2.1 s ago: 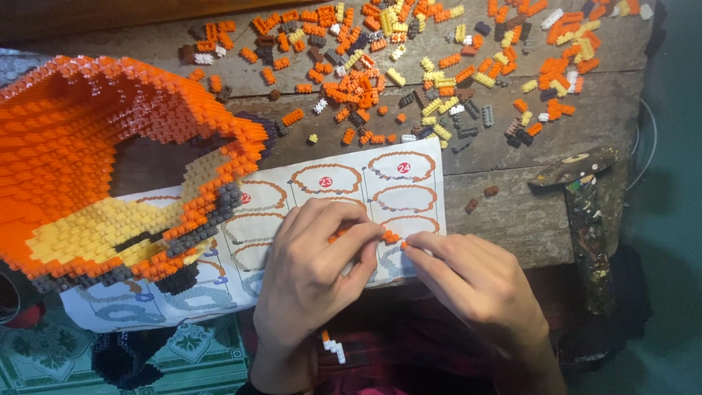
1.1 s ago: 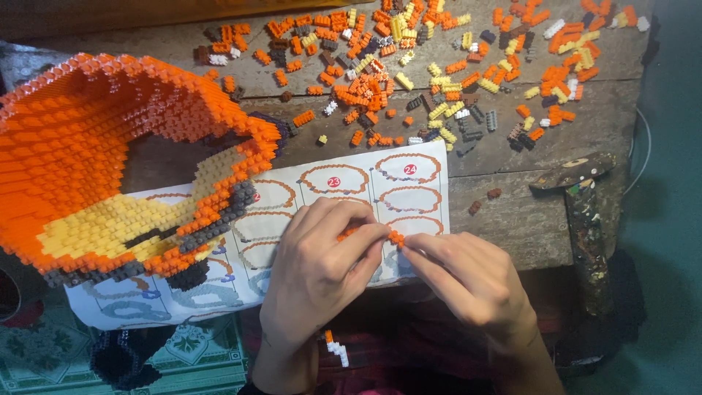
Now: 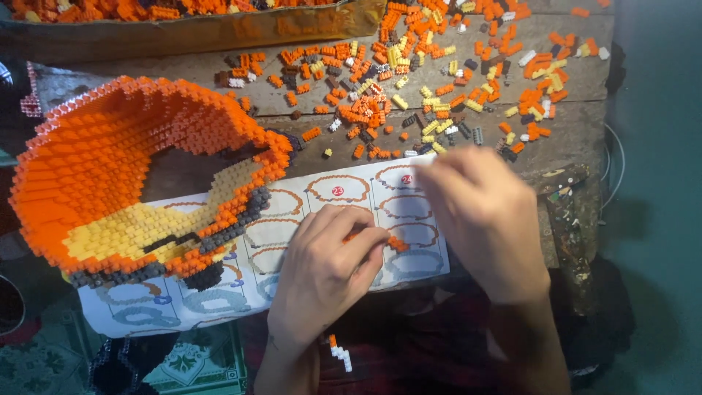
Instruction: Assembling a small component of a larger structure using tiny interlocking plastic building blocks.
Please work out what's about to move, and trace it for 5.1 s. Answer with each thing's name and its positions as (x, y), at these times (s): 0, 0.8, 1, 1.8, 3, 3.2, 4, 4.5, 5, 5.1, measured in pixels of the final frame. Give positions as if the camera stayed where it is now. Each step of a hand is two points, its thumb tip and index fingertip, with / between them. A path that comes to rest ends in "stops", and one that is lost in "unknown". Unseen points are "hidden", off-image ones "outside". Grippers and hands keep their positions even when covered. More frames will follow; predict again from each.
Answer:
zigzag strip of orange, grey and white blocks: (395, 242) (392, 238) (394, 237) (389, 240) (391, 234) (390, 231) (386, 229) (391, 232) stops
tiny orange block: hidden hidden hidden hidden (429, 241) (421, 241) (418, 240) (406, 242) (401, 239) (401, 239)
right hand: (423, 181)/(422, 167) (422, 231)/(424, 222) (421, 236)/(423, 224) (422, 235)/(421, 225) (431, 254)/(433, 247) (424, 254)/(426, 245) (420, 255)/(424, 243) (402, 258)/(409, 248) (397, 252)/(404, 243) (397, 252)/(404, 243)

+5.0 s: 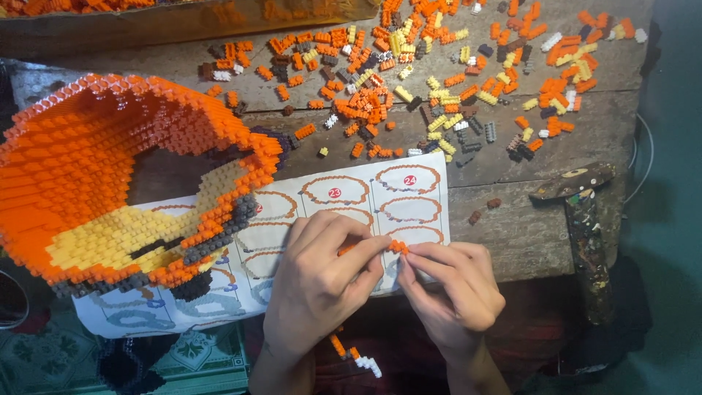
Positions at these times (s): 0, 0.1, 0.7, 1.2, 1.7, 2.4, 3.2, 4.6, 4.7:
tiny orange block: hidden hidden hidden hidden hidden (446, 243) (420, 252) (409, 250) (409, 250)
left hand: (373, 257)/(386, 241) (372, 257)/(385, 241) (372, 259)/(384, 243) (372, 263)/(383, 243) (384, 267)/(391, 239) (369, 256)/(383, 240) (377, 257)/(384, 245) stops
right hand: (401, 264)/(408, 257) (400, 263)/(408, 256) (400, 265)/(406, 254) (402, 265)/(402, 254) (368, 153)/(365, 135) (454, 259)/(456, 242) (424, 272)/(425, 259) (409, 270)/(415, 254) (408, 268)/(416, 254)

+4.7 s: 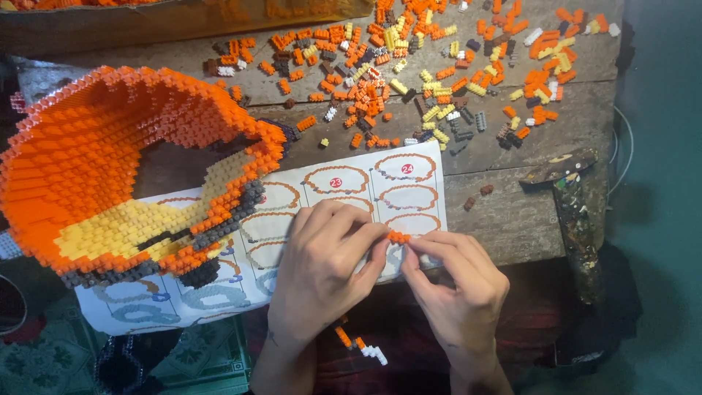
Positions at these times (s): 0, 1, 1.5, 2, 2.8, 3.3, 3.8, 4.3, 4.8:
tiny orange block: hidden hidden hidden (478, 89) (422, 237) stops
right hand: (407, 257)/(414, 243) (405, 256)/(407, 240) (470, 86)/(461, 79) (489, 103)/(491, 82) (425, 259)/(428, 238) (421, 258)/(425, 239) (421, 259)/(422, 238) (421, 255)/(424, 239) (419, 263)/(420, 242)

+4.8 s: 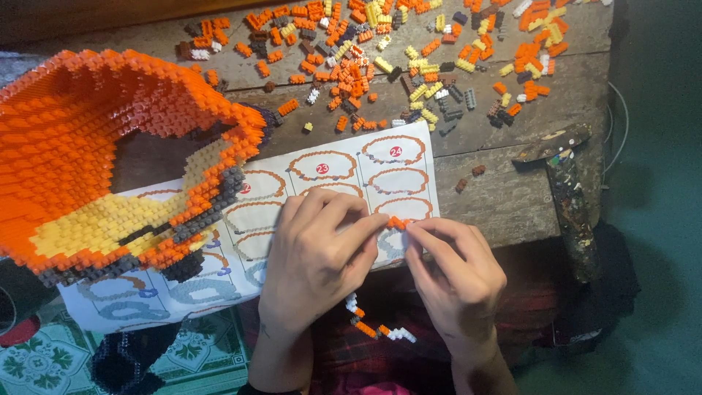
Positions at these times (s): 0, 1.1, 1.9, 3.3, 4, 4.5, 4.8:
tiny orange block: hidden (526, 49) (442, 204) (416, 220) stops
right hand: (409, 250)/(410, 228) (546, 54)/(545, 30) (448, 225)/(449, 201) (419, 237)/(422, 221) (417, 241)/(420, 222) (421, 237)/(420, 219) (424, 237)/(421, 221)

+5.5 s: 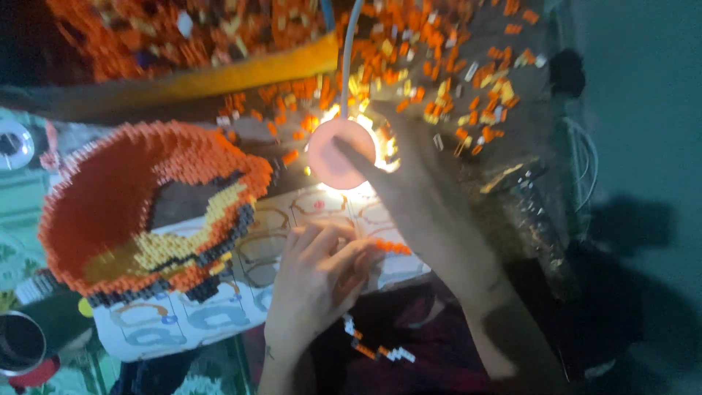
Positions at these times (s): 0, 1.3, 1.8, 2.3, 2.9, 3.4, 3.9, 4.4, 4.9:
round-headed gooseneck desk lamp: (342, 154) hidden hidden hidden outside outside outside outside hidden

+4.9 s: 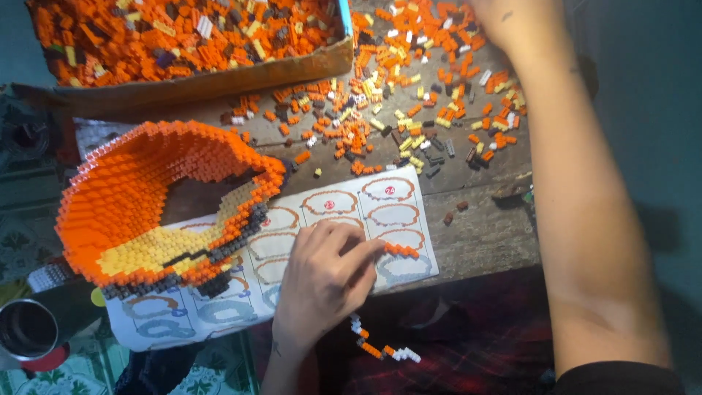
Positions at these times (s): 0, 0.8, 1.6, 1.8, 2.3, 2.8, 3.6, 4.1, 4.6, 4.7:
zigzag strip of orange, grey and white blocks: (397, 249) (390, 249) (380, 250) (378, 246) (377, 243) (376, 243) (382, 246) (379, 241) stops
left hand: (373, 263)/(381, 246) (366, 264)/(374, 247) (364, 252)/(373, 247) (362, 249)/(371, 243) (363, 247)/(370, 240) (363, 246)/(370, 241) (367, 245)/(371, 239) (362, 250)/(368, 240) (361, 243)/(368, 237) (361, 243)/(369, 235)
right hand: outside/(489, 9) (584, 226)/(580, 207) (394, 241)/(389, 235) (393, 244)/(387, 238) (390, 246)/(386, 239) (390, 248)/(384, 240) (393, 246)/(389, 239) (403, 245)/(402, 243) (413, 244)/(412, 242) (413, 242)/(412, 240)

